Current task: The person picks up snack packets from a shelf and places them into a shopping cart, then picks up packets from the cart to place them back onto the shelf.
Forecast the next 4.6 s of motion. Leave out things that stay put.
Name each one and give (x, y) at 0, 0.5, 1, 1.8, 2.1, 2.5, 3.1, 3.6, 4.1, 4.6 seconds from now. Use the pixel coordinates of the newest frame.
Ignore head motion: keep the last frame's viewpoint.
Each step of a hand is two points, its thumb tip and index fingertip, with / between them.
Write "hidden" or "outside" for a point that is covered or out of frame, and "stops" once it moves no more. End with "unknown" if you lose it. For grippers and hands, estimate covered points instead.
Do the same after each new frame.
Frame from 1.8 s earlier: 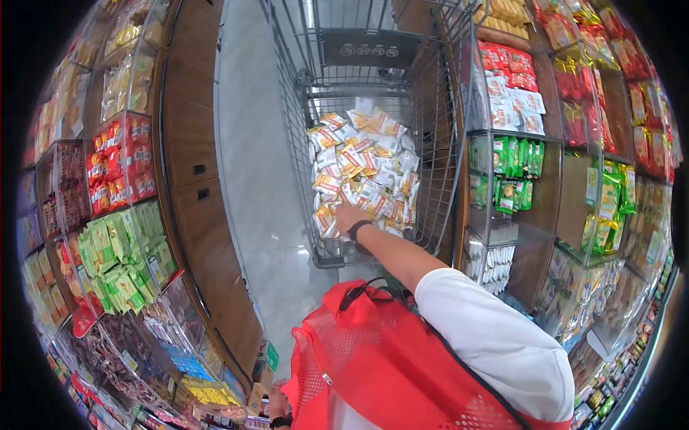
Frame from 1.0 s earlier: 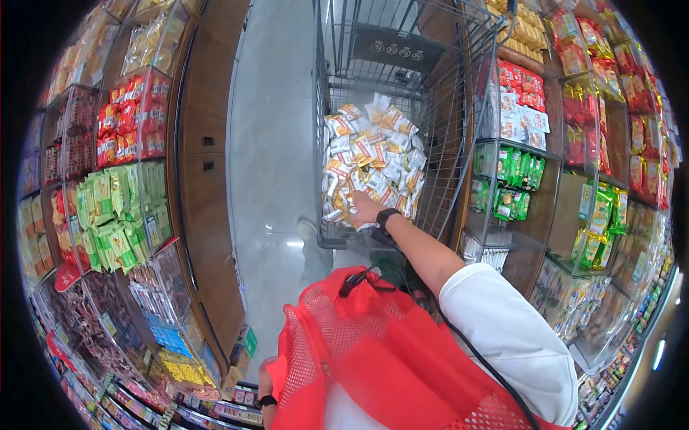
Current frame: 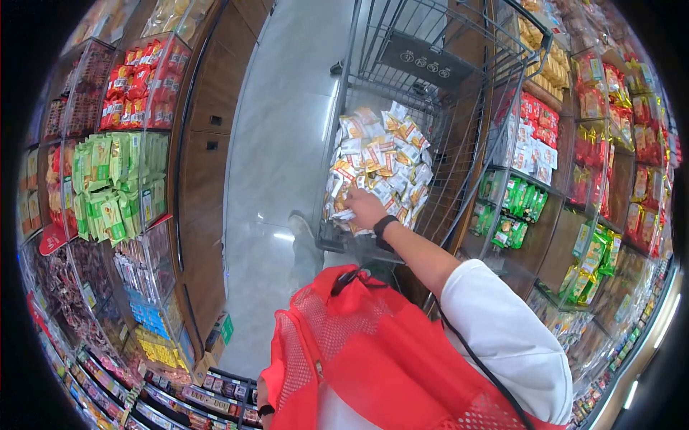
bunch of white and yellow snack packets: (344, 210) (341, 197) (372, 265) (375, 388) (391, 395) (449, 381) (463, 385) (472, 327) (454, 305) (457, 306)
left hand: (268, 373)/(274, 372) (265, 368)/(269, 366) (263, 315)/(262, 288) (365, 407)/(379, 373) (383, 407)/(400, 383) (433, 364)/(434, 355) (453, 321)/(450, 319) (456, 322)/(457, 322) (455, 303)/(456, 306) (471, 307)/(467, 305)
right hand: (353, 218)/(348, 208) (342, 208)/(345, 195) (381, 296)/(377, 251) (376, 416)/(398, 393) (378, 418)/(406, 399) (446, 395)/(464, 383) (465, 388)/(467, 385) (482, 345)/(489, 347) (458, 312)/(460, 310) (455, 305)/(458, 304)

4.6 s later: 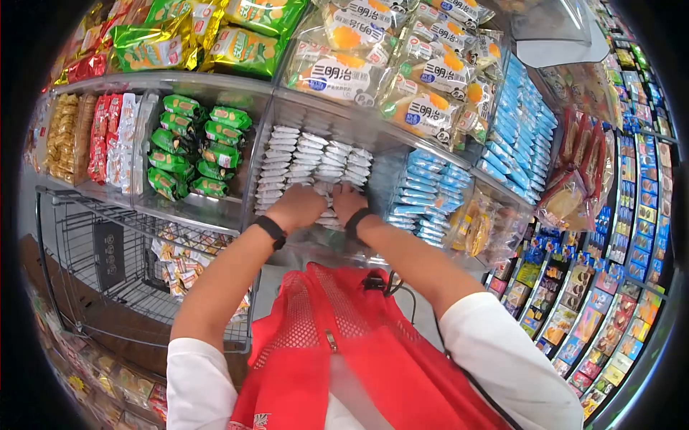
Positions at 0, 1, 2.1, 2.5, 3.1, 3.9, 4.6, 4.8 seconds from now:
bunch of white and yellow snack packets: (328, 210) (346, 217) (351, 209) (350, 210) hidden hidden hidden hidden
bunch of white and yellow snack packets: hidden hidden hidden hidden hidden hidden (194, 277) (158, 335)
left hand: (316, 210)/(317, 210) (357, 206)/(358, 202) (341, 229)/(338, 228) (331, 232)/(329, 230) (228, 370)/(230, 368) (347, 386)/(351, 384) (329, 383)/(332, 380) (289, 391)/(289, 388)
right hand: (335, 202)/(337, 193) (408, 234)/(403, 223) (418, 231)/(409, 223) (423, 235)/(412, 229) (349, 225)/(355, 223) (208, 270)/(202, 253) (199, 277)/(189, 273) (171, 340)/(150, 330)

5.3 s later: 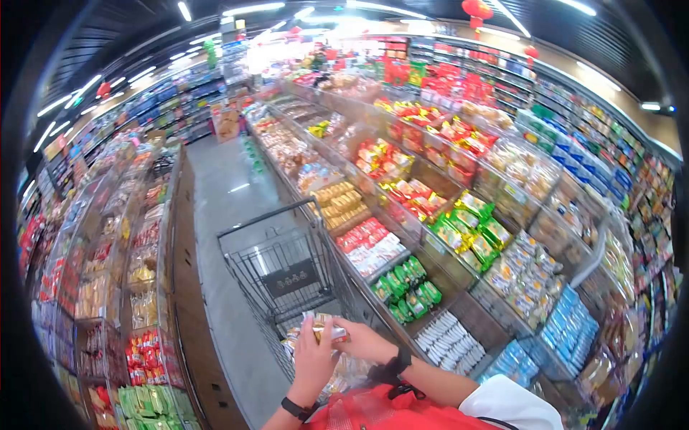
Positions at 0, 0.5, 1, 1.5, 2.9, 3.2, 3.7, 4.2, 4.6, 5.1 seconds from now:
bunch of white and yellow snack packets: (332, 332) (344, 342) (341, 355) (372, 372) (451, 373) (447, 376) (445, 370) hidden hidden hidden
white and yellow snack packet: (319, 328) (341, 355) (338, 364) (369, 379) (364, 373) (354, 379) (347, 386) (347, 376) (416, 356) (429, 339)
left hand: (338, 352)/(325, 325) (341, 362)/(342, 353) (338, 365)/(346, 359) (375, 373)/(386, 369) (364, 362)/(367, 364) (353, 366)/(357, 369) (347, 377)/(350, 381) (347, 379)/(343, 369) (413, 357)/(411, 351) (425, 337)/(421, 337)
right hand: (333, 347)/(328, 324) (349, 354)/(352, 329) (338, 376)/(345, 350) (377, 399)/(374, 380) (452, 376)/(452, 374) (451, 380)/(451, 379) (449, 379)/(451, 376) (449, 363)/(457, 368) (424, 357)/(418, 351) (454, 342)/(440, 332)

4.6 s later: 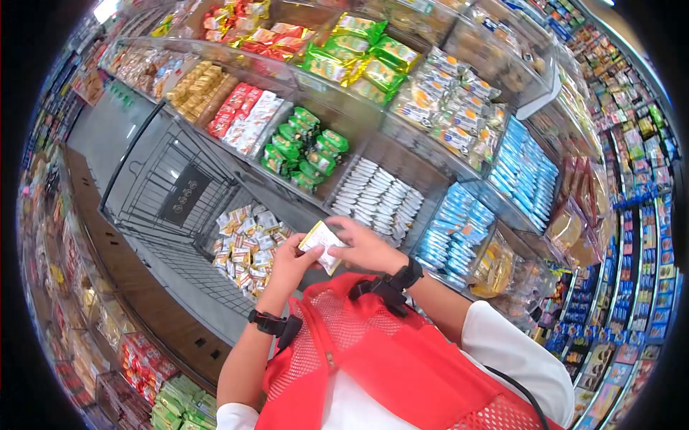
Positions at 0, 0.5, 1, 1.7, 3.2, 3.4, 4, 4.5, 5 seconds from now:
white and yellow snack packet: (323, 246) (332, 218) (322, 203) (371, 159) stops
left hand: (320, 248)/(317, 239) (325, 217)/(323, 215) (310, 209)/(327, 210) (250, 347)/(254, 347) (311, 382)/(313, 380) (315, 382)/(317, 381) (324, 389)/(324, 387) (301, 394)/(306, 392) (304, 409)/(310, 406)
right hand: (332, 247)/(324, 237) (366, 216)/(341, 206) (331, 203)/(326, 196) (368, 160)/(372, 165) (375, 166)/(381, 166) (371, 162)/(372, 168) (373, 153)/(370, 161) (380, 194)/(375, 193) (266, 265)/(262, 254)

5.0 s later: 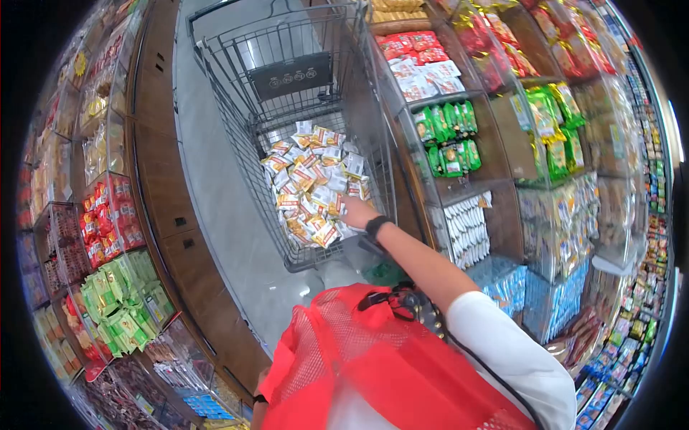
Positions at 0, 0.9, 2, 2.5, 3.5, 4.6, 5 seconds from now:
bunch of white and yellow snack packets: hidden (318, 188) (334, 348) (425, 362) (493, 233) (492, 260) (485, 209)
left hand: (264, 364)/(271, 364) (306, 398)/(309, 399) (312, 358)/(312, 336) (401, 354)/(419, 350) (476, 236)/(472, 206) (474, 263)/(475, 240) (345, 249)/(337, 239)
right hand: (341, 215)/(342, 200) (316, 201)/(320, 181) (346, 361)/(337, 327) (432, 390)/(434, 355) (502, 239)/(494, 223) (489, 272)/(490, 254) (486, 212)/(494, 213)

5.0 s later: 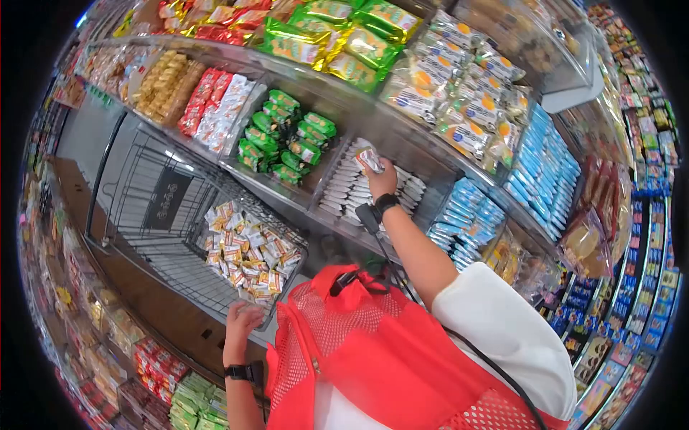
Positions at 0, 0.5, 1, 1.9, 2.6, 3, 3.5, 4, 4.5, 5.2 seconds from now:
bunch of white and yellow snack packets: hidden hidden hidden (247, 273) (215, 258) (165, 330) (203, 376) (228, 360) (276, 287) (359, 149)
left hand: (248, 308)/(245, 301) (301, 390)/(294, 386) (335, 386)/(327, 383) (370, 404)/(364, 402) (328, 400)/(327, 397) (187, 374)/(184, 359) (203, 387)/(198, 368) (242, 371)/(223, 342) (284, 305)/(276, 270) (247, 367)/(256, 363)
right hand: (366, 165)/(380, 156) (361, 156)/(375, 157) (358, 158)/(368, 162) (242, 281)/(248, 270) (217, 266)/(218, 249) (164, 334)/(156, 314) (213, 383)/(208, 368) (236, 362)/(226, 343) (283, 310)/(281, 283) (353, 161)/(365, 154)

